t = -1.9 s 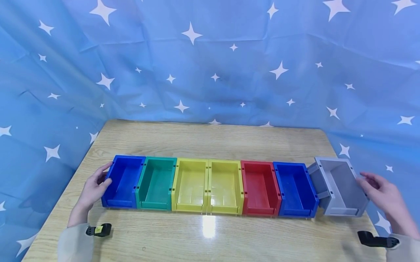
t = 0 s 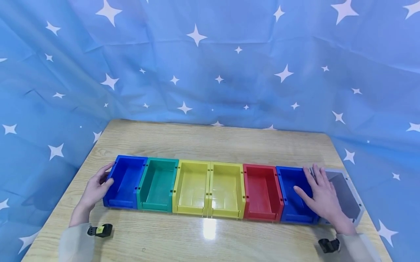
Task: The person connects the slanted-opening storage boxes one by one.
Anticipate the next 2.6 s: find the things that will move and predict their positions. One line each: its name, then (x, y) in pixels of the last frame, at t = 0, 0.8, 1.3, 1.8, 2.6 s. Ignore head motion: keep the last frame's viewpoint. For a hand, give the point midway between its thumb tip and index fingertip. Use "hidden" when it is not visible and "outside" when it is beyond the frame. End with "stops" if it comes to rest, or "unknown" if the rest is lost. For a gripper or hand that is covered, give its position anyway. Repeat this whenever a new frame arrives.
row of connected colored storage boxes: (210, 189) (207, 187) (209, 176) (208, 172) (208, 157)
gray storage box: (340, 196) (332, 191) (327, 180) (325, 176) (318, 162)
left hand: (117, 170) (115, 169) (119, 161) (121, 155) (126, 142)
right hand: (306, 177) (301, 173) (300, 164) (299, 160) (295, 147)

